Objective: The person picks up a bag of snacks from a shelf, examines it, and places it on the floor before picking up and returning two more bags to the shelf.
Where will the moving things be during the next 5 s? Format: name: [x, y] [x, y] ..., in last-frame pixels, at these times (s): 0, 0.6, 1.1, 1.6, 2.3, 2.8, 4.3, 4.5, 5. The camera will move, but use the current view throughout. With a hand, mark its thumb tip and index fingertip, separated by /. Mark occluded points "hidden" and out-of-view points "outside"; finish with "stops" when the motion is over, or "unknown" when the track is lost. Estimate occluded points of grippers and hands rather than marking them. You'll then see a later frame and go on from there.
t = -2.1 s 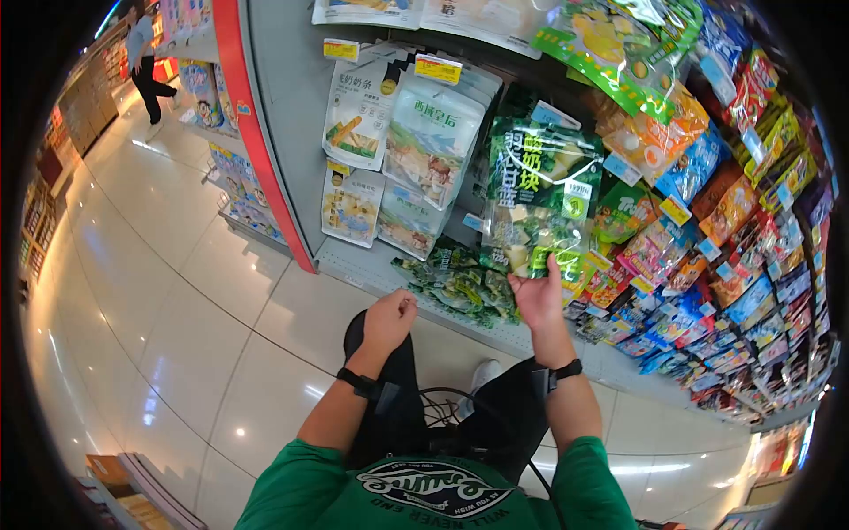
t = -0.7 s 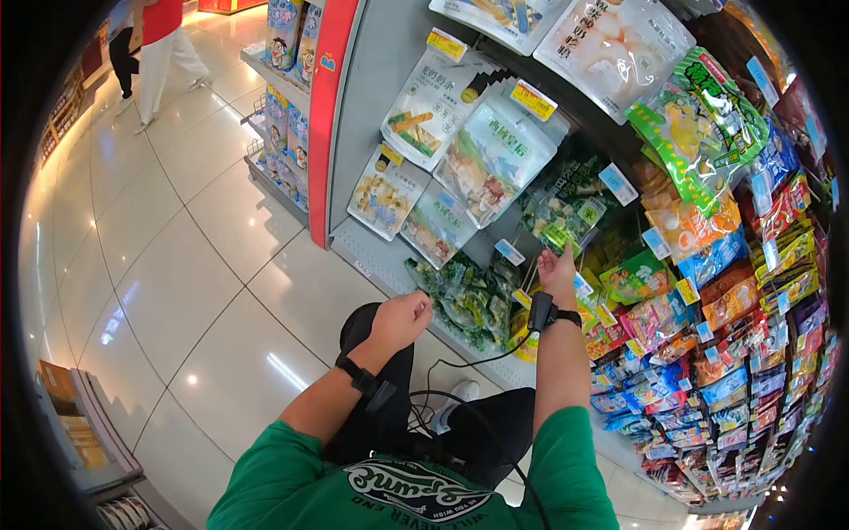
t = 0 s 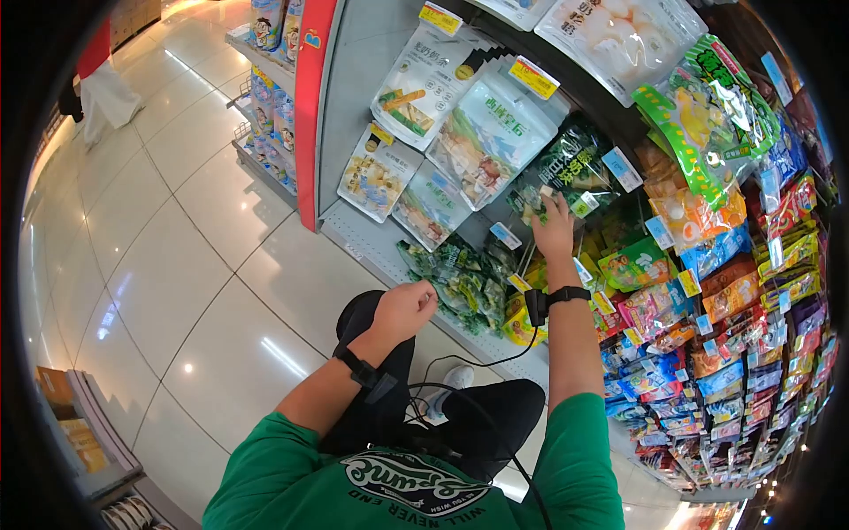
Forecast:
green kale yogurt snack bag: hidden hidden hidden [451, 283] [474, 289] [482, 322] [515, 307] [517, 308] [508, 297]
left hand: [432, 300]/[430, 297] [427, 298]/[423, 297] [451, 287]/[447, 287] [434, 269]/[417, 272] [479, 283]/[472, 282] [466, 338]/[466, 339] [473, 340]/[489, 325] [473, 338]/[489, 324] [460, 322]/[470, 314]
right hand: [540, 215]/[549, 195] [538, 240]/[541, 230] [520, 338]/[515, 336] [523, 327]/[520, 326] [519, 327]/[517, 326] [495, 353]/[487, 357] [516, 368]/[512, 347] [514, 366]/[511, 343] [502, 360]/[498, 341]

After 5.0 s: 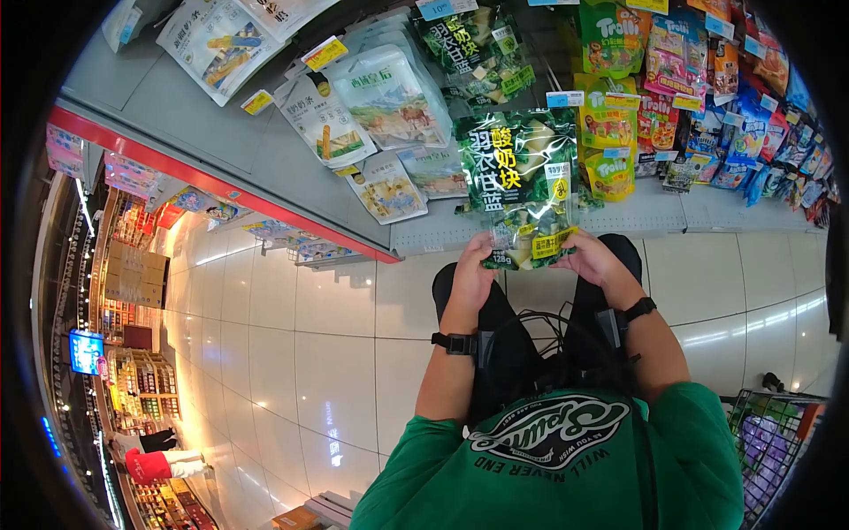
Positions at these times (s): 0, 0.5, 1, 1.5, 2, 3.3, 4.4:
green kale yogurt snack bag: [521, 185] [535, 186] [523, 204] [508, 191] [507, 186] [503, 183] [507, 174]
left hand: [487, 247]/[497, 231] [510, 241]/[512, 223] [498, 239]/[496, 224] [488, 225]/[484, 212] [486, 223]/[483, 209] [480, 213]/[468, 209] [487, 217]/[483, 211]
right hand: [565, 243]/[552, 228] [577, 240]/[566, 230] [562, 232]/[554, 228] [545, 218]/[540, 212] [544, 214]/[539, 207] [541, 208]/[539, 204] [539, 216]/[533, 215]

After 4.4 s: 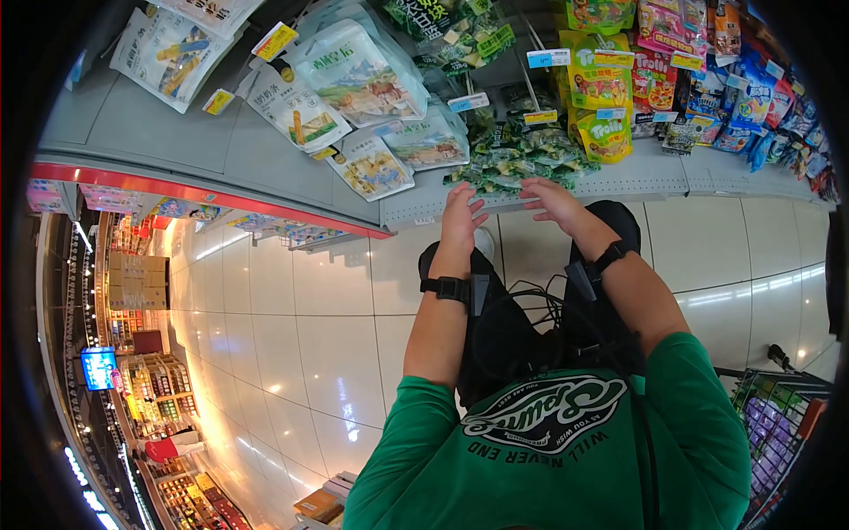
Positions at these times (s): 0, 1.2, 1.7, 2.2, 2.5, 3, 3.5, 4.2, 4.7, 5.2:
green kale yogurt snack bag: hidden hidden hidden hidden [538, 132] [518, 133] [519, 189] [502, 194] [506, 207] [502, 162]
left hand: [472, 191]/[468, 184] [512, 179]/[506, 173] [479, 177]/[473, 172] [456, 174]/[452, 169] [457, 172]/[452, 166] [487, 191]/[480, 184] [528, 236]/[519, 237] [516, 247]/[505, 222] [502, 228]/[501, 223] [499, 199]/[485, 194]
right hand: [528, 186]/[522, 185] [547, 156]/[549, 143] [538, 138]/[541, 125] [532, 125]/[534, 112] [536, 125]/[538, 114] [529, 143]/[534, 129] [548, 178]/[553, 167] [592, 207]/[558, 210] [569, 208]/[559, 213] [552, 171]/[545, 176]

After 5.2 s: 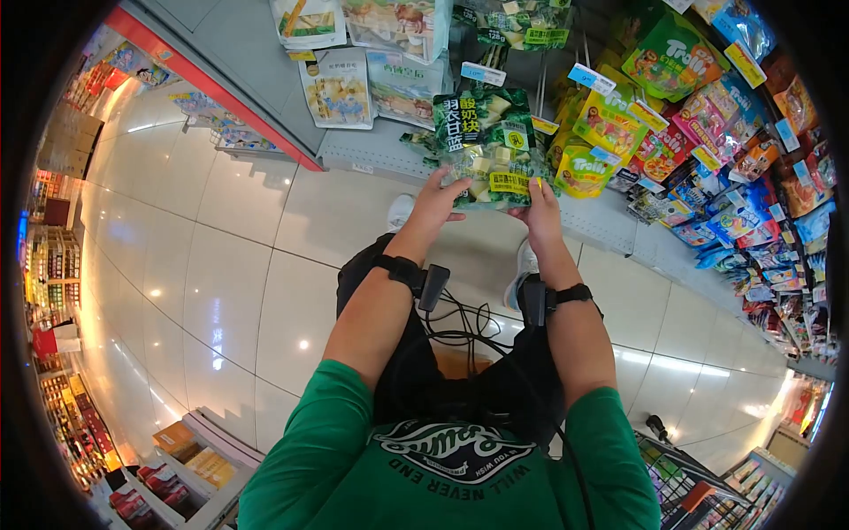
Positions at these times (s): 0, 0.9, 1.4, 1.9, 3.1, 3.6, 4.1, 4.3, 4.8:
green kale yogurt snack bag: [488, 146] [483, 137] [484, 135] [482, 135] [480, 138] [481, 135] [482, 127] [483, 124] [499, 102]
left hand: [470, 181]/[453, 169] [456, 162]/[453, 155] [452, 163]/[453, 161] [453, 159]/[452, 157] [455, 161]/[453, 161] [453, 155]/[447, 144] [451, 143]/[446, 135] [453, 138]/[445, 130] [456, 116]/[445, 113]
right hand: [533, 180]/[522, 180] [533, 173]/[524, 170] [531, 173]/[523, 169] [530, 171]/[520, 167] [529, 178]/[520, 173] [521, 175]/[519, 156] [520, 163]/[518, 144] [518, 159]/[516, 141] [521, 135]/[519, 125]

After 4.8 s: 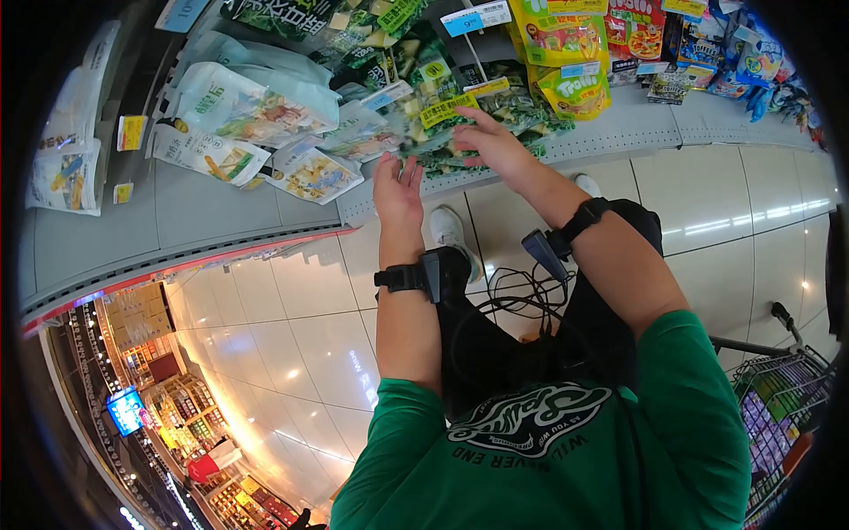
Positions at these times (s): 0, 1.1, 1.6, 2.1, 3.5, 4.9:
green kale yogurt snack bag: hidden [519, 119] [496, 120] [461, 166] [438, 225] [442, 176]
left hand: [391, 158]/[386, 153] [400, 151]/[398, 143] [383, 153]/[388, 145] [445, 196]/[453, 194] [432, 296]/[433, 276] [414, 209]/[413, 204]
right hand: [459, 133]/[457, 115] [503, 161]/[504, 152] [520, 134]/[514, 116] [495, 166]/[498, 150] [548, 277]/[524, 263] [506, 219]/[497, 214]

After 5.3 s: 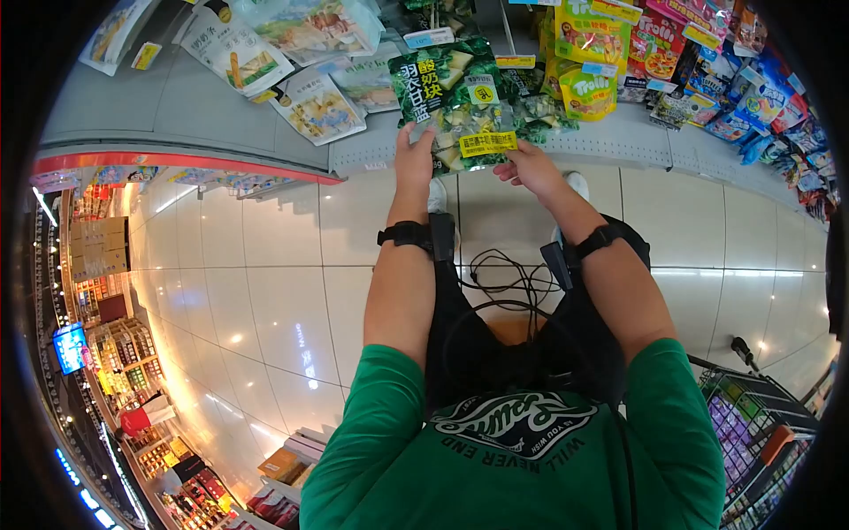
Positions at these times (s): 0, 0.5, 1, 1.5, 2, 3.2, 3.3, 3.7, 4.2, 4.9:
green kale yogurt snack bag: [454, 106] [456, 95] [455, 88] [457, 97] [463, 98] [463, 98] [463, 98] [463, 98] [463, 98] hidden
green kale yogurt snack bag: hidden hidden hidden hidden hidden [536, 115] [536, 115] [538, 118] [518, 106] [513, 122]
left hand: [433, 128]/[418, 125] [433, 117]/[418, 117] [426, 122]/[421, 126] [418, 121]/[414, 125] [425, 124]/[426, 124] [438, 126]/[426, 109] [434, 123]/[423, 106] [428, 112]/[423, 99] [466, 154]/[462, 149] [484, 223]/[448, 176]
right hand: [508, 151]/[499, 147] [510, 134]/[501, 134] [509, 131]/[502, 130] [485, 140]/[500, 114] [479, 154]/[481, 142] [549, 133]/[552, 138] [549, 131]/[549, 138] [547, 124]/[547, 130] [546, 113]/[545, 115] [584, 214]/[542, 211]

